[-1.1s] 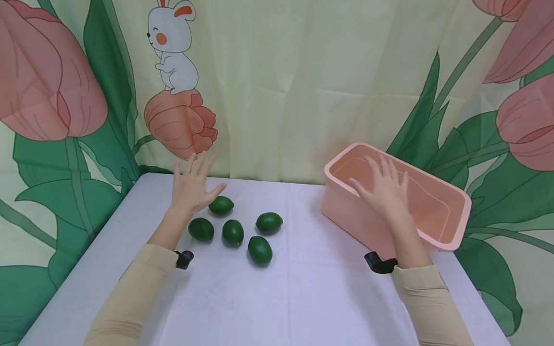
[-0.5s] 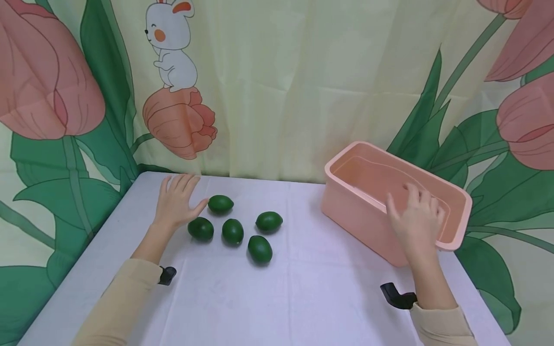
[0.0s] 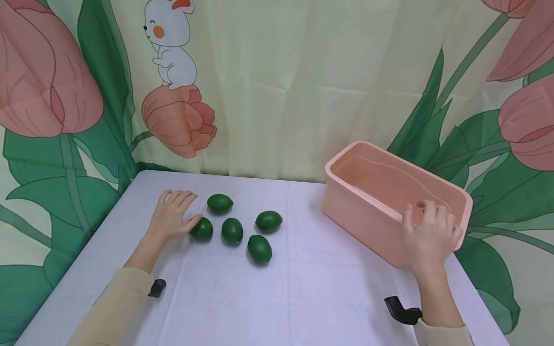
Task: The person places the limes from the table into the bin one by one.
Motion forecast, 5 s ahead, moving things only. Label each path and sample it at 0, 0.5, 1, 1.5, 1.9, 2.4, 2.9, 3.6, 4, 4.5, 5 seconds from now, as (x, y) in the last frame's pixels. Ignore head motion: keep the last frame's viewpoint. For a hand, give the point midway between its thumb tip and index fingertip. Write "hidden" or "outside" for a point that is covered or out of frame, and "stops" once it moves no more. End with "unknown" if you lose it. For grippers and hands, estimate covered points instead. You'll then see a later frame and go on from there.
green lime: (202, 229) (202, 229) (202, 229) (202, 229) (202, 229) (202, 227) (203, 226) (203, 226) (202, 223) (205, 218) (210, 212)
left hand: (199, 206) (197, 216) (196, 223) (196, 226) (198, 227) (200, 226) (201, 226) (201, 227) (200, 224) (203, 220) (209, 214)
right hand: (419, 207) (421, 214) (421, 217) stops

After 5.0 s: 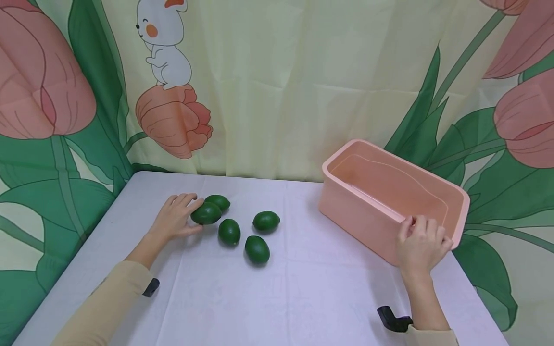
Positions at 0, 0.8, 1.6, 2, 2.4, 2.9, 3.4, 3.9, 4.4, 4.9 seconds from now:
green lime: (206, 213) (224, 203) (244, 193) (253, 190) (262, 187) (271, 182) (282, 180) (292, 179) (306, 175) (314, 173)
left hand: (205, 215) (224, 206) (243, 194) (252, 191) (261, 189) (271, 184) (281, 181) (292, 179) (306, 176) (313, 173)

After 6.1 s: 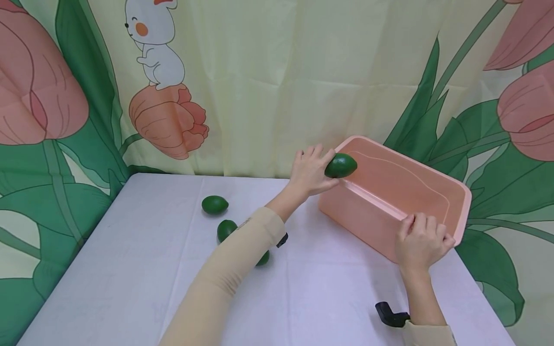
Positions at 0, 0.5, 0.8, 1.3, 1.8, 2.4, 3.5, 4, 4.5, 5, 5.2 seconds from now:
green lime: (340, 166) (349, 166) (354, 168) (363, 169) (366, 171) (363, 173) hidden hidden hidden hidden hidden
left hand: (341, 167) (350, 168) (355, 169) (364, 169) (368, 171) (365, 173) (363, 173) (362, 173) (357, 175) (353, 182) (350, 186)

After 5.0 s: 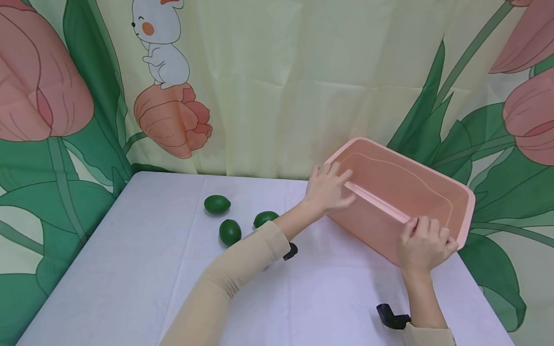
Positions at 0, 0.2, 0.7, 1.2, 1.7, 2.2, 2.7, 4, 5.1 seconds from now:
left hand: (357, 184) (353, 188) (339, 197) (318, 205) (295, 207) (277, 211) (260, 213) (231, 221) (229, 228)

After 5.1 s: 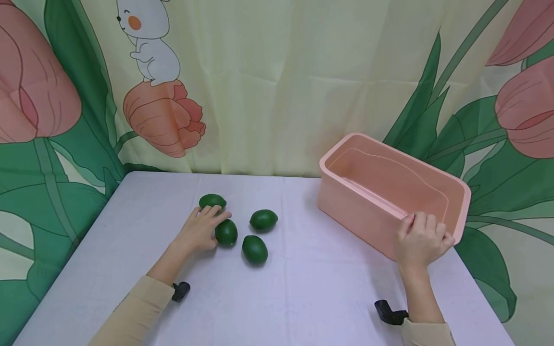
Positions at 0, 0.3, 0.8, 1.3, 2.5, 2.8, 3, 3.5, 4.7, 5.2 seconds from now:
green lime: (226, 233) (226, 233) (226, 233) (225, 233) (226, 232) (226, 230) (227, 228) (230, 223) (249, 212) (260, 206)
left hand: (225, 227) (225, 228) (224, 229) (224, 229) (226, 232) (227, 230) (228, 230) (230, 225) (249, 213) (259, 208)

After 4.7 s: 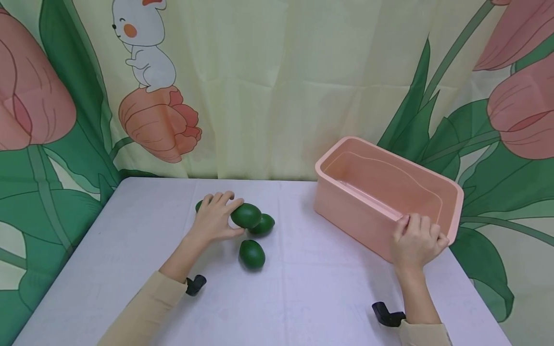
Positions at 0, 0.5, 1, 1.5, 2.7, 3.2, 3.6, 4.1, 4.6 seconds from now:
green lime: (246, 215) (257, 211) (268, 203) (275, 199) (307, 190) (314, 185) (318, 183) (325, 180) (330, 177)
left hand: (245, 217) (256, 211) (268, 205) (275, 200) (307, 192) (314, 188) (319, 185) (326, 179) (331, 177)

